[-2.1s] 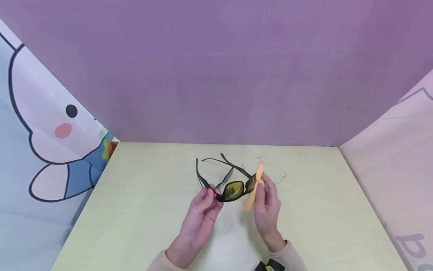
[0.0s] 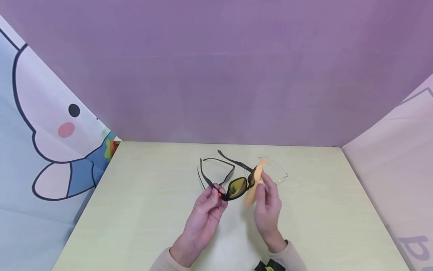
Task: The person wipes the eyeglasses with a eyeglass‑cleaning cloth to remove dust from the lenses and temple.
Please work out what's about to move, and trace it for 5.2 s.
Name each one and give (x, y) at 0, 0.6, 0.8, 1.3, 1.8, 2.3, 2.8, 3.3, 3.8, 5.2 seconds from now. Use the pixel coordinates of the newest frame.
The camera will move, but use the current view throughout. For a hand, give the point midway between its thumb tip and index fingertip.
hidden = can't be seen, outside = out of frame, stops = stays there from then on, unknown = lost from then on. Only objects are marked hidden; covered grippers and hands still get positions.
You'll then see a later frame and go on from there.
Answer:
black sunglasses with yellow lenses: (239, 185) (238, 184) (239, 184) (239, 184) (238, 183) (237, 182) (237, 181) (237, 179) (236, 185) (243, 177)
orange cleaning cloth: (256, 181) (255, 183) (257, 182) (258, 183) (256, 182) (255, 183) (253, 187) (266, 185) (251, 190) (230, 190)
left hand: (218, 189) (216, 188) (216, 188) (216, 188) (215, 188) (214, 187) (213, 186) (215, 183) (225, 193) (229, 212)
right hand: (260, 181) (259, 183) (259, 184) (260, 184) (259, 183) (258, 185) (255, 190) (272, 183) (253, 188) (237, 197)

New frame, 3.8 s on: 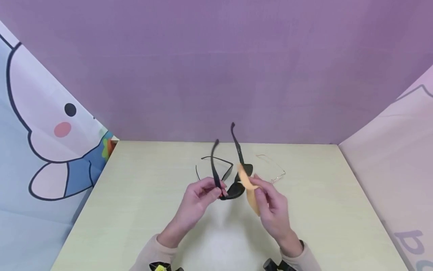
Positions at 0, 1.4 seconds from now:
black sunglasses with yellow lenses: (234, 183) (240, 175)
orange cleaning cloth: (248, 187) (227, 188)
left hand: (223, 191) (227, 209)
right hand: (251, 186) (234, 194)

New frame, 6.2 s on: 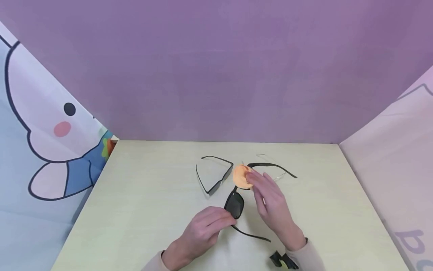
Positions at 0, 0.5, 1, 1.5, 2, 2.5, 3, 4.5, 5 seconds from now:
orange cleaning cloth: (243, 177) (244, 174) (246, 174) (246, 176) (248, 177) (247, 177) (245, 182) (242, 199) (246, 198)
left hand: (229, 221) (230, 221) (231, 220) (231, 221) (230, 220) (229, 220) (230, 220) (236, 217) (239, 217)
right hand: (248, 184) (250, 181) (251, 182) (251, 184) (254, 185) (253, 186) (252, 190) (245, 196) (248, 193)

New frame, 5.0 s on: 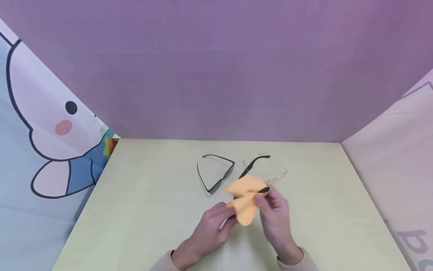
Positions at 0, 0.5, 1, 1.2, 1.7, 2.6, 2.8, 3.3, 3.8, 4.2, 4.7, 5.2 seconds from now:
black sunglasses with yellow lenses: (244, 190) (245, 190) (244, 191) (241, 187) (242, 189) (244, 190) (243, 190) (243, 201) (241, 207) stops
orange cleaning cloth: (247, 197) (249, 196) (248, 199) (240, 203) (245, 199) (249, 198) (246, 200) (258, 195) (253, 179) (247, 183) (241, 192) (245, 188)
right hand: (249, 192) (253, 190) (251, 193) (245, 197) (249, 195) (252, 193) (250, 195) (262, 190) (253, 185) (248, 185) (243, 192) (245, 187)

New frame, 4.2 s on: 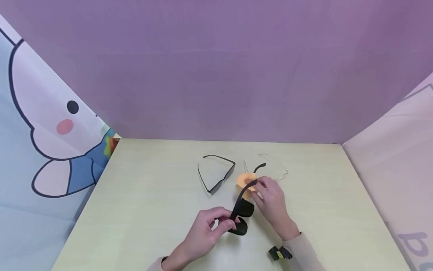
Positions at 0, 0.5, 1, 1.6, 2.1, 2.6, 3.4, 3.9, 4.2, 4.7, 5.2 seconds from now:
orange cleaning cloth: (247, 184) (241, 192) (245, 188) (243, 190) (250, 181) (256, 176) (258, 184) (259, 177) (256, 180) (259, 167) (254, 174)
right hand: (248, 186) (243, 193) (245, 187) (243, 187) (250, 182) (257, 175) (258, 182) (259, 178) (255, 181) (259, 172) (255, 177)

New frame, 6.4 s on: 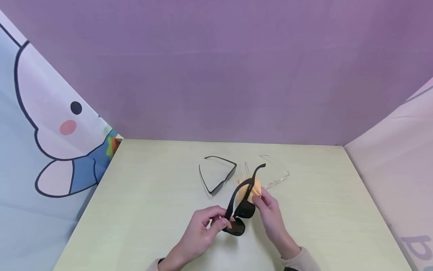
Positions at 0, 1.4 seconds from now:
black sunglasses with yellow lenses: (241, 210) (166, 154)
orange cleaning cloth: (250, 189) (284, 192)
left hand: (230, 223) (170, 172)
right hand: (252, 190) (286, 191)

